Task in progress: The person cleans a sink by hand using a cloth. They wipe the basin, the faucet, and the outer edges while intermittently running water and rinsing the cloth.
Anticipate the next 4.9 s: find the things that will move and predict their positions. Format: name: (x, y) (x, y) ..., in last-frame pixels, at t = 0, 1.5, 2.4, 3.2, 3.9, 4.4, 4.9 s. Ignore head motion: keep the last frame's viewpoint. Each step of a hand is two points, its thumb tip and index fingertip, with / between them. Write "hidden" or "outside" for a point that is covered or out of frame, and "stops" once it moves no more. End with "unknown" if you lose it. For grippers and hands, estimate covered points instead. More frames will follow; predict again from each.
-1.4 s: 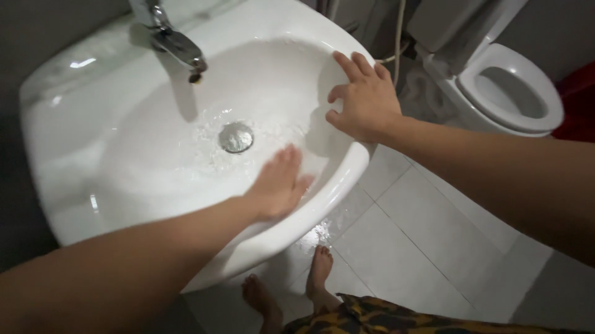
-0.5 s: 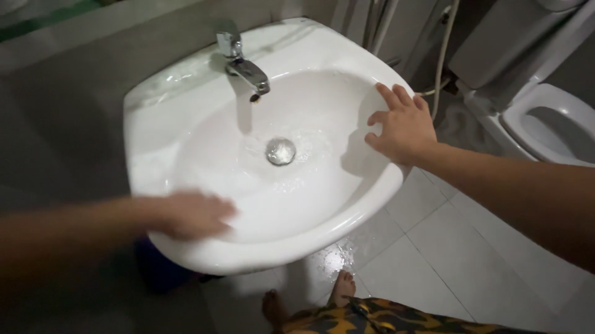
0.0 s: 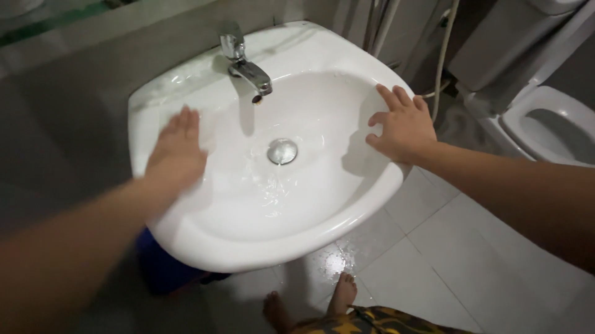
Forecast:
thin white cloth: (189, 133) (259, 106) (292, 53) (398, 90) (339, 236) (217, 183) (319, 188)
left hand: (203, 151)/(192, 114) (267, 108)/(264, 93) (321, 48)/(289, 29) (414, 112)/(419, 106) (360, 226)/(356, 196) (240, 205)/(238, 171) (345, 196)/(338, 168)
right hand: (370, 141)/(371, 128) (374, 139)/(375, 128) (376, 140)/(376, 125) (423, 103)/(429, 87) (380, 131)/(377, 120) (372, 146)/(372, 140) (372, 145)/(374, 140)

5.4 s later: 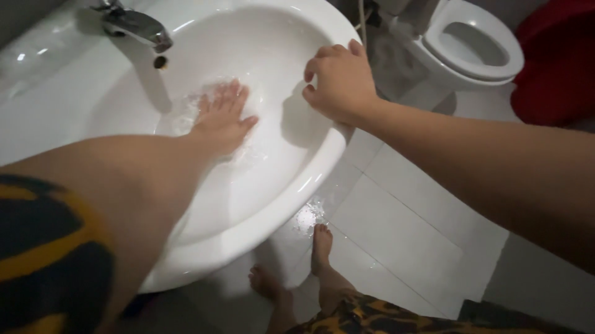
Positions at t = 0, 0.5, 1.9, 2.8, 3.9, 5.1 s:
thin white cloth: (218, 107) (183, 172) (241, 201) (88, 197) (45, 102) (164, 35)
left hand: (254, 118)/(245, 88) (222, 186)/(202, 150) (258, 206)/(254, 212) (99, 200)/(117, 194) (92, 96)/(50, 66) (146, 5)/(154, 8)

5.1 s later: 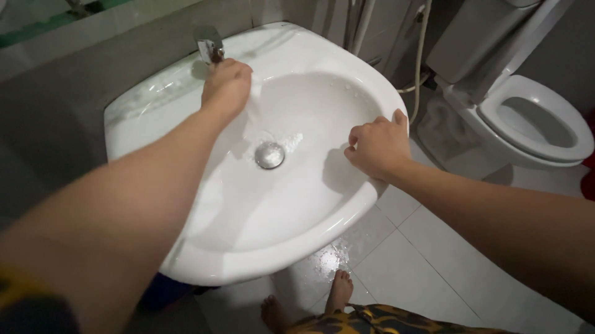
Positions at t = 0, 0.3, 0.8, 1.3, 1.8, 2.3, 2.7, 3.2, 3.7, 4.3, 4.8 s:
thin white cloth: (249, 91) (266, 100) (252, 84) (234, 90) (249, 64) (273, 32) (246, 44) (297, 41) (298, 46) (386, 115) (386, 198)
left hand: (243, 69)/(247, 71) (259, 85)/(257, 91) (259, 82)/(257, 87) (224, 82)/(229, 65) (217, 104)/(200, 86) (215, 112)/(198, 100) (262, 127)/(246, 122) (295, 162)/(287, 160) (299, 185)/(292, 177) (309, 187)/(306, 178) (311, 195)/(307, 186)
right hand: (351, 151)/(355, 149) (351, 150)/(355, 148) (354, 151)/(357, 151) (284, 95)/(283, 110) (256, 49)/(247, 30) (256, 30)/(249, 17) (240, 64)/(222, 46) (297, 53)/(272, 42) (291, 47)/(270, 33) (388, 124)/(371, 122) (387, 196)/(355, 191)

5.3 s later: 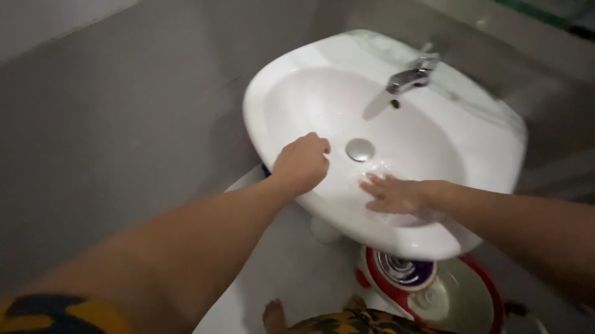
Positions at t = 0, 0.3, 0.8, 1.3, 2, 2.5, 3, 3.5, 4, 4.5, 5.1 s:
thin white cloth: (383, 187) (353, 179) (364, 153) (367, 166) (367, 179) (354, 148) (331, 168) (344, 182) (329, 176) (342, 169) (321, 166)
left hand: (321, 156)/(326, 153) (316, 152)/(322, 147) (320, 156)/(326, 150) (324, 160)/(326, 154) (324, 158)/(326, 153) (332, 149)/(336, 141) (325, 138)/(329, 134) (326, 171)/(344, 171) (317, 167)/(312, 160) (334, 165)/(342, 163) (326, 185)/(343, 174)
right hand: (368, 207)/(365, 182) (346, 198)/(330, 180) (367, 169)/(358, 160) (366, 186)/(349, 167) (360, 197)/(347, 175) (350, 162)/(341, 136) (319, 168)/(312, 162) (365, 165)/(359, 168) (348, 180)/(349, 175) (361, 169)/(367, 169) (390, 187)/(390, 186)

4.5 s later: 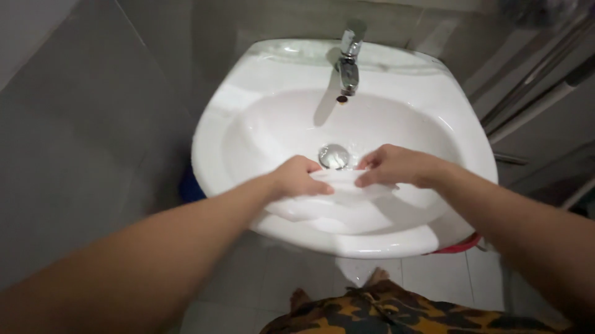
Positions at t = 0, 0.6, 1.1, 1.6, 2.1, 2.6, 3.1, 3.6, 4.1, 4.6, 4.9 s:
thin white cloth: (337, 193) (313, 201) (289, 179) (279, 88) (257, 64) (287, 81) (256, 74) (218, 120) (321, 224) (318, 229) (402, 213)
left hand: (328, 193)/(326, 183) (337, 218)/(334, 193) (311, 196)/(315, 174) (298, 105)/(290, 64) (289, 70)/(281, 44) (297, 80)/(313, 65) (277, 87)/(285, 64) (232, 140)/(240, 126) (355, 219)/(338, 231) (351, 232)/(346, 236) (426, 210)/(429, 200)
right hand: (361, 185)/(360, 178) (386, 181)/(381, 178) (389, 181)/(383, 181) (398, 178)/(392, 180) (412, 160)/(408, 159) (412, 167)/(426, 143) (412, 170)/(423, 157) (410, 173)/(418, 160) (411, 180)/(418, 166) (434, 167)/(437, 147) (449, 163)/(448, 144)

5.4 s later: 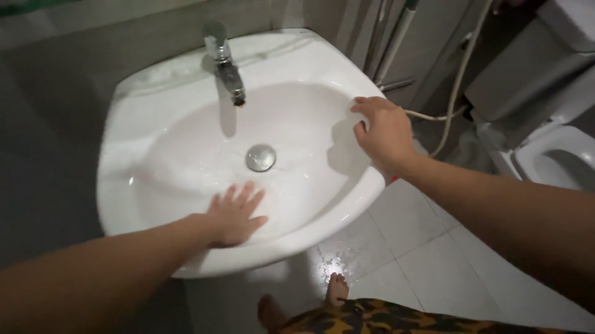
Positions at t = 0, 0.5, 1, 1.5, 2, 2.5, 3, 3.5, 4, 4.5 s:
thin white cloth: (234, 202) (279, 149) (260, 182) (248, 179) (291, 144) (288, 102) (264, 59) (255, 63) (265, 61) (256, 60)
left hand: (266, 220)/(263, 191) (300, 168)/(298, 143) (289, 191)/(280, 164) (279, 188)/(260, 161) (318, 160)/(306, 130) (312, 116)/(293, 76) (301, 54)/(262, 38) (291, 56)/(249, 47) (293, 68)/(266, 45) (295, 57)/(246, 47)
right hand: (362, 124)/(354, 110) (364, 129)/(353, 117) (352, 136)/(346, 121) (351, 141)/(347, 107) (354, 138)/(350, 112) (352, 138)/(347, 112) (350, 138)/(347, 117) (353, 138)/(349, 119) (350, 136)/(347, 121) (352, 137)/(349, 125)

